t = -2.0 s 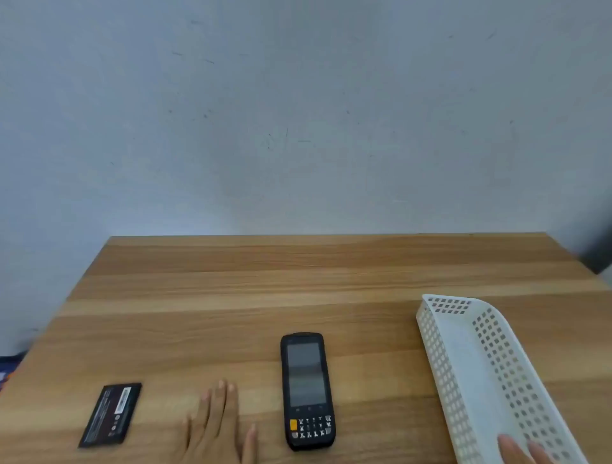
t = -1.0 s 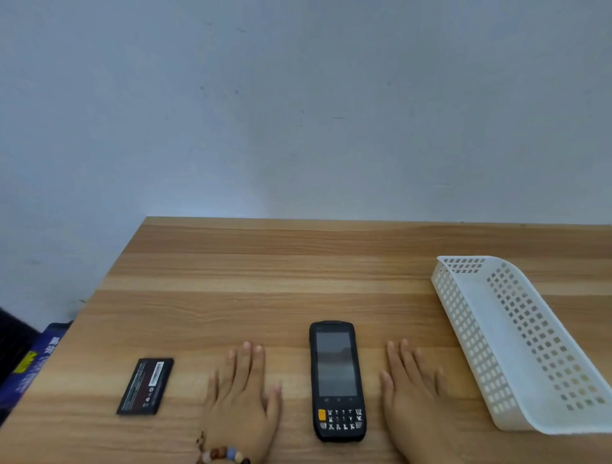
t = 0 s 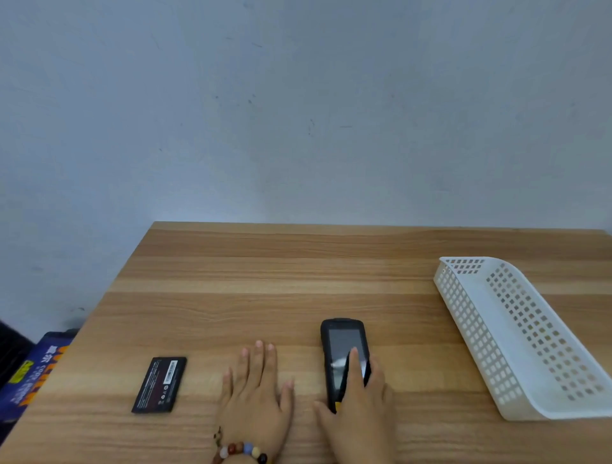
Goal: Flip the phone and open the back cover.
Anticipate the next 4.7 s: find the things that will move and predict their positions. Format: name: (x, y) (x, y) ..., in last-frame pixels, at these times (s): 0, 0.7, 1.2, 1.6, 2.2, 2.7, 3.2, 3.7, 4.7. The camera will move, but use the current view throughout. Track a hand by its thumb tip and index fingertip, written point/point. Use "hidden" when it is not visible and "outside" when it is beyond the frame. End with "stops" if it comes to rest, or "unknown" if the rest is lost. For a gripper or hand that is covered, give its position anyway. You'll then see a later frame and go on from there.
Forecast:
left hand: (289, 379)/(271, 335) (316, 401)/(295, 379) (331, 424)/(301, 371) (327, 417)/(304, 366) (327, 418)/(312, 358) (327, 419)/(312, 362) (327, 419)/(312, 361) (329, 421)/(312, 365) (328, 421)/(311, 368)
right hand: (310, 390)/(360, 336) (349, 365)/(350, 354) (339, 382)/(346, 355) (339, 441)/(359, 348) (346, 371)/(348, 340) (347, 339)/(331, 315) (348, 332)/(339, 323) (346, 330)/(336, 317) (325, 337)/(348, 329)

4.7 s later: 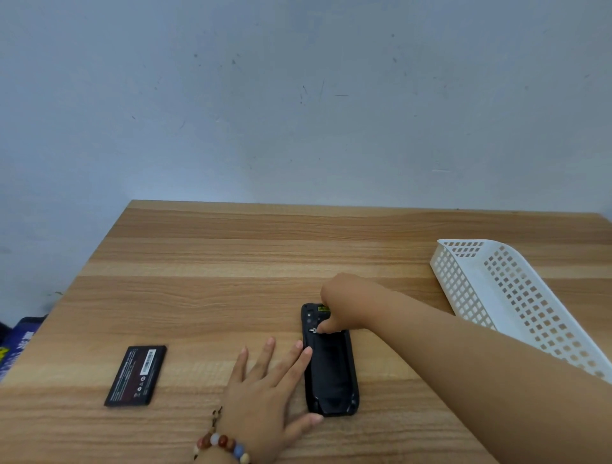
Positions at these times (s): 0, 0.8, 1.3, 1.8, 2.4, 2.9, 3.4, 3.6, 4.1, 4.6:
left hand: (319, 411)/(302, 355) (318, 409)/(303, 346) (317, 409)/(302, 354) (319, 409)/(302, 353) (317, 408)/(301, 354) (317, 406)/(301, 353) (316, 404)/(303, 343) stops
right hand: (317, 323)/(341, 315) (310, 321)/(321, 320) (342, 316)/(306, 323) (346, 312)/(305, 319) (341, 314)/(309, 319) (342, 317)/(306, 319) (347, 339)/(340, 309) (345, 346)/(340, 314) (324, 380)/(336, 314) (323, 394)/(340, 314)

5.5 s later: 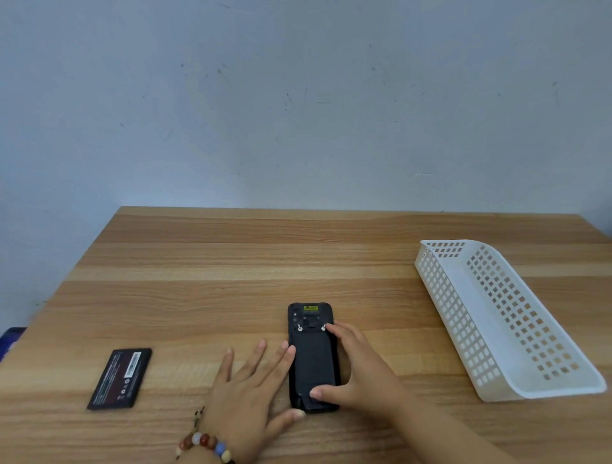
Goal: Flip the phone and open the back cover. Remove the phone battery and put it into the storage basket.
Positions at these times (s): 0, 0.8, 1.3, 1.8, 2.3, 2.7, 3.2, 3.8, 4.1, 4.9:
black phone back cover: (315, 365) (313, 363) (342, 321) (417, 378) stops
right hand: (307, 389)/(322, 316) (325, 337)/(322, 320) (356, 302)/(352, 290) (420, 346)/(415, 340) (414, 352)/(420, 334) (337, 359)/(345, 318) (343, 379)/(333, 329) (343, 379)/(333, 329) (343, 378)/(333, 329) (310, 385)/(317, 323)

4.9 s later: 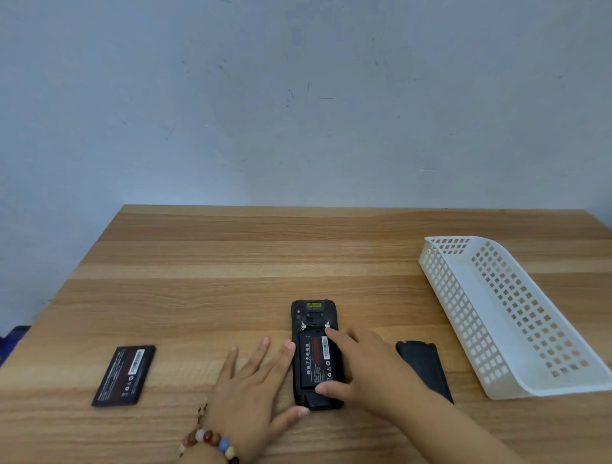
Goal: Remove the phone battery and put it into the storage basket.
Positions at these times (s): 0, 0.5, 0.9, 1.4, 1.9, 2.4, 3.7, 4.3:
black battery with large white lettering: (318, 361) (318, 360) (319, 361) (318, 360) (318, 343) (318, 346) (461, 276) (463, 279)
left hand: (305, 400)/(290, 336) (305, 401)/(289, 335) (306, 402)/(290, 335) (307, 402)/(290, 335) (307, 401)/(290, 333) (306, 403)/(288, 335) (318, 421)/(301, 344) (307, 406)/(296, 339)
right hand: (314, 382)/(321, 320) (310, 383)/(320, 324) (310, 378)/(304, 324) (314, 376)/(309, 336) (315, 337)/(306, 326) (312, 363)/(308, 323) (466, 285)/(459, 277) (477, 293)/(462, 283)

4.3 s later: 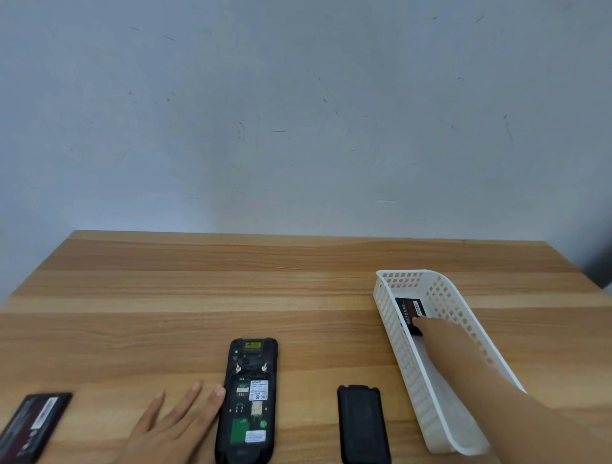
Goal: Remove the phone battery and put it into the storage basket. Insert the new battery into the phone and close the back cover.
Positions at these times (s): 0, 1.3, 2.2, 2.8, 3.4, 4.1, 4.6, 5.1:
black battery with barcode label: (32, 429) (32, 429) (32, 429) (32, 429) (32, 429) (32, 429) (31, 427) (102, 400)
left hand: (229, 463)/(230, 383) (229, 454)/(232, 380) (229, 461)/(228, 385) (226, 457)/(224, 384) (226, 452)/(219, 403) (186, 423)/(200, 381) (54, 421)/(5, 386) (113, 399)/(93, 377)
right hand: (427, 331)/(414, 319) (421, 325)/(420, 333) (409, 330)/(413, 333) (234, 459)/(260, 365) (237, 459)/(270, 365) (240, 462)/(269, 367) outside/(264, 372) (238, 463)/(270, 369)

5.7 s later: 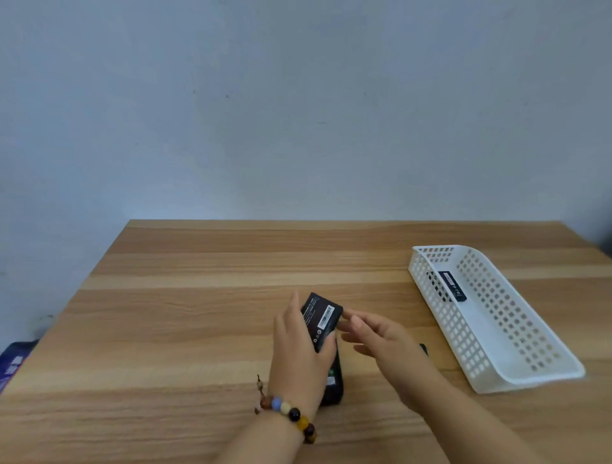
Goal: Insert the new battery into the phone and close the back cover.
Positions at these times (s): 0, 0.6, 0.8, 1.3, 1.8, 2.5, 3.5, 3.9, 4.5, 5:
black battery with barcode label: (318, 320) (341, 323) (340, 322) (337, 323) (329, 332) (319, 360) stops
left hand: (332, 326)/(294, 280) (330, 325)/(334, 301) (330, 328)/(334, 308) (328, 333)/(328, 316) (317, 328)/(317, 312) (313, 369)/(314, 332) (308, 386)/(311, 358) (309, 381)/(313, 350) (309, 383)/(313, 361) (307, 388)/(309, 358)
right hand: (346, 319)/(333, 308) (356, 316)/(348, 305) (355, 317)/(348, 305) (352, 322)/(348, 309) (341, 330)/(341, 292) (325, 373)/(323, 337) (325, 372)/(328, 342) (322, 370)/(323, 340) (324, 381)/(327, 353) (320, 396)/(319, 384)

